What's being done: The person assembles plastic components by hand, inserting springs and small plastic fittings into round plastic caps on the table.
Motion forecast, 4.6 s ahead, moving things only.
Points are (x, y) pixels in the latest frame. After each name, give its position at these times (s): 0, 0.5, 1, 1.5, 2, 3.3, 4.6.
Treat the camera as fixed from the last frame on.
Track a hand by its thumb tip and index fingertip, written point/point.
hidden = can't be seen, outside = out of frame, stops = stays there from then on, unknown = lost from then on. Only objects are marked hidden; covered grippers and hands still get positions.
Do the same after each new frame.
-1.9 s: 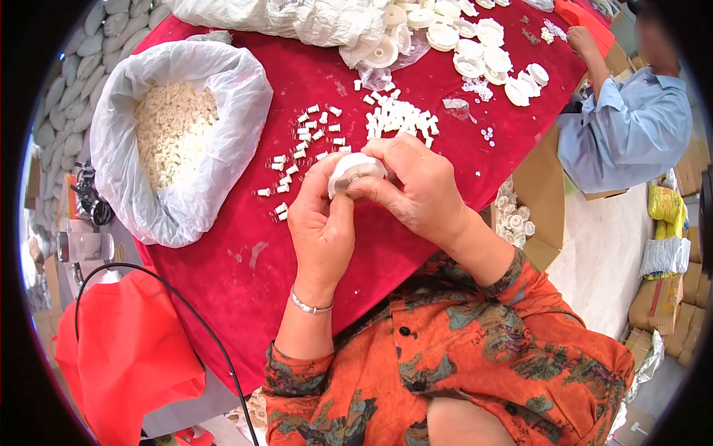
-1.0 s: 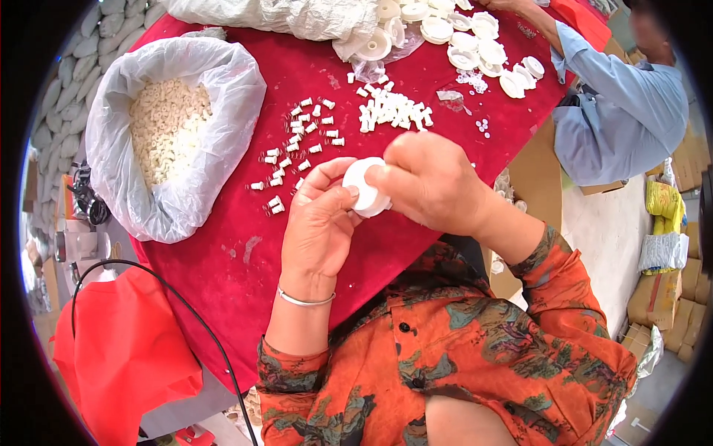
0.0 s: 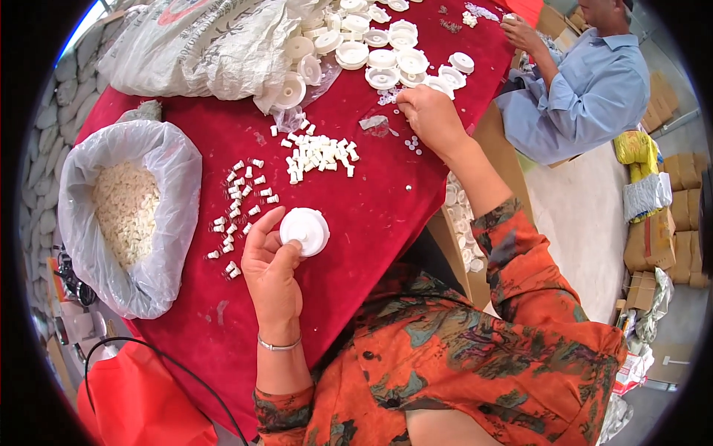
round white plastic cap: (303, 232) (301, 228) (292, 229) (291, 228) (286, 234) (372, 255) (369, 265)
left hand: (295, 243)/(280, 209) (294, 241)/(278, 208) (293, 238)/(277, 206) (296, 236)/(280, 206) (289, 241)/(279, 210) (362, 257)/(361, 230) (357, 265)/(353, 223)
right hand: (401, 108)/(399, 104) (365, 169)/(360, 164) (312, 236)/(311, 231) (310, 233)/(314, 227) (308, 233)/(306, 226) (369, 241)/(362, 233) (368, 251)/(354, 240)

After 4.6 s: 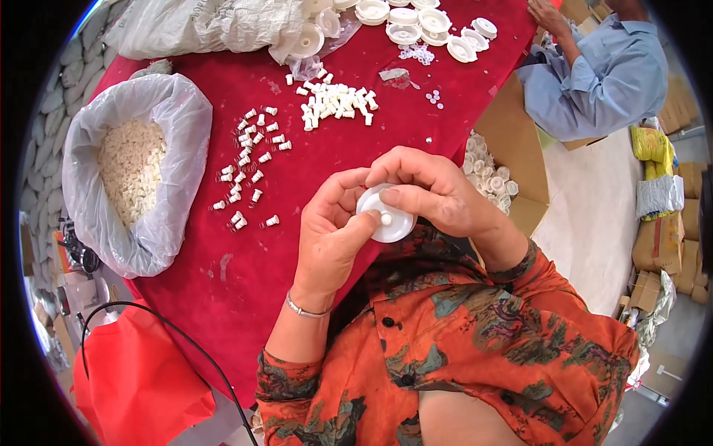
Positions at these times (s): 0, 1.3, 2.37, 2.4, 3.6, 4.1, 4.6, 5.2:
round white plastic cap: hidden (323, 46) (324, 146) (323, 144) (319, 167) (318, 167) (329, 169) (344, 199)
left hand: (373, 213)/(372, 168) (220, 198)/(215, 179) (317, 165)/(311, 158) (318, 162)/(308, 159) (321, 178)/(315, 163) (318, 178)/(313, 164) (326, 178)/(321, 162) (321, 190)/(340, 169)
right hand: (387, 196)/(372, 185) (340, 52)/(341, 47) (337, 134)/(339, 131) (337, 138)/(339, 137) (326, 179)/(336, 172) (325, 178)/(339, 159) (328, 172)/(342, 154) (355, 196)/(356, 182)

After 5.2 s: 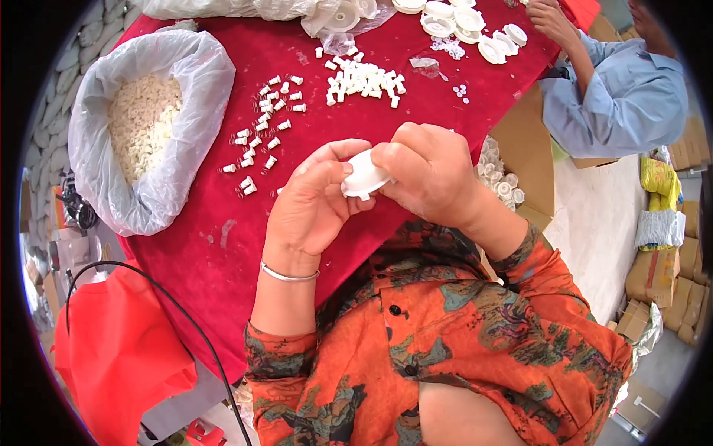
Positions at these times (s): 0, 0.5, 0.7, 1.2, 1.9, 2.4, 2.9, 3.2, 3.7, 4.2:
round white plastic cap: (365, 175) (351, 150) (355, 153) (343, 152) (344, 157) (347, 156) (346, 156) (346, 156) (349, 156) (345, 146)
left hand: (344, 164)/(365, 146) (340, 158)/(328, 125) (346, 165)/(333, 123) (336, 157)/(324, 122) (331, 163)/(323, 128) (338, 161)/(328, 126) stops
right hand: (377, 174)/(382, 159) (383, 164)/(367, 127) (372, 155)/(361, 140) (461, 54)/(461, 48) (455, 56)/(445, 49) (484, 60)/(481, 53) (518, 79)/(516, 77) (509, 74)/(509, 69) (447, 64)/(447, 61) (370, 167)/(363, 159)

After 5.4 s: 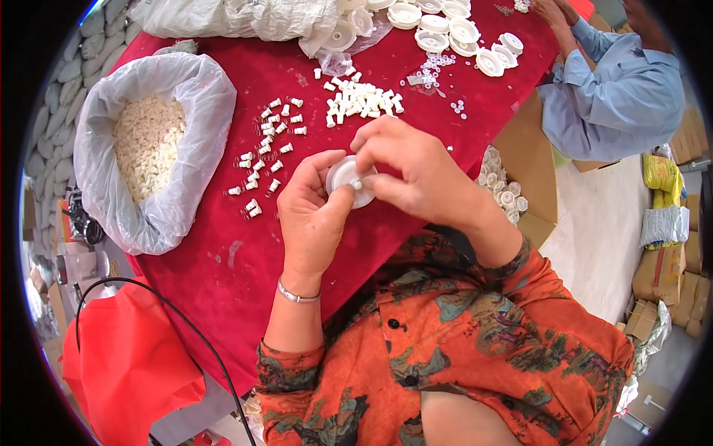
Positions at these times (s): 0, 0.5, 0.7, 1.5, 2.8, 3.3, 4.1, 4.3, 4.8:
round white plastic cap: (351, 182) (504, 171) hidden hidden hidden hidden hidden hidden hidden
round white plastic cap: (338, 35) (338, 35) (338, 35) (360, 22) (231, 186) (283, 181) (304, 187) (312, 185) (337, 209)
small white fitting with spring: hidden (286, 213) (286, 213) hidden (293, 209) (306, 183) (311, 186) hidden hidden
left hand: (346, 186)/(343, 154) (361, 185)/(363, 160) (353, 182)/(357, 164) (311, 170)/(313, 155) (225, 192)/(223, 172) (284, 189)/(278, 162) (305, 196)/(298, 165) (311, 195)/(310, 168) (318, 197)/(336, 178)
right hand: (370, 177)/(368, 165) (503, 164)/(500, 158) (486, 127)/(488, 123) (361, 43)/(350, 41) (303, 214)/(292, 203) (313, 190)/(315, 180) (316, 195)/(324, 166) (316, 193)/(322, 162) (345, 210)/(354, 196)

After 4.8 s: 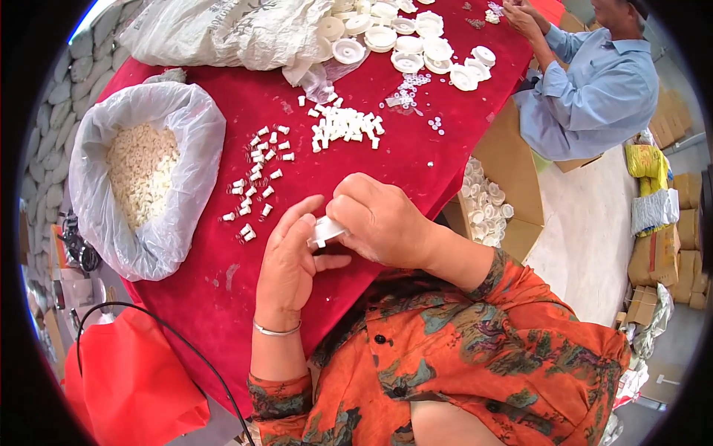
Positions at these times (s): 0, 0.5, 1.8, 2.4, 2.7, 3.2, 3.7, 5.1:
round white plastic cap: (328, 230) (319, 225) (342, 176) (339, 173) (337, 173) (337, 170) (334, 169) hidden
left hand: (309, 220)/(324, 200) (310, 236)/(303, 202) (336, 181)/(330, 154) (335, 179)/(328, 154) (336, 179)/(327, 154) (335, 175)/(324, 153) (336, 176)/(323, 151) (359, 186)/(362, 168)
right hand: (335, 230)/(342, 216) (344, 229)/(324, 211) (392, 104)/(387, 101) (358, 186)/(350, 178) (353, 186)/(354, 176) (352, 181)/(351, 172) (352, 181)/(353, 173) (492, 157)/(491, 155)

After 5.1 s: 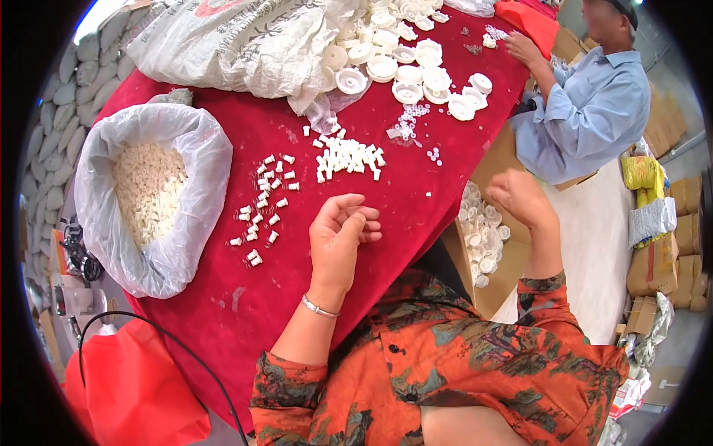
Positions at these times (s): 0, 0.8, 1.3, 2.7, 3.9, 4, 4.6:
round white plastic cap: (351, 80) (305, 205) (263, 206) (302, 206) (329, 231) (337, 227) (331, 222)
left hand: (363, 215)/(366, 198) (287, 199)/(292, 187) (261, 218)/(256, 203) (305, 220)/(290, 198) (303, 218)/(320, 212) (315, 221)/(328, 211) (323, 230)/(310, 207)
right hand: (489, 184)/(489, 182) (330, 206)/(329, 199) (299, 159)/(306, 156) (319, 214)/(317, 204) (340, 228)/(346, 217) (350, 230)/(353, 221) (358, 228)/(344, 199)

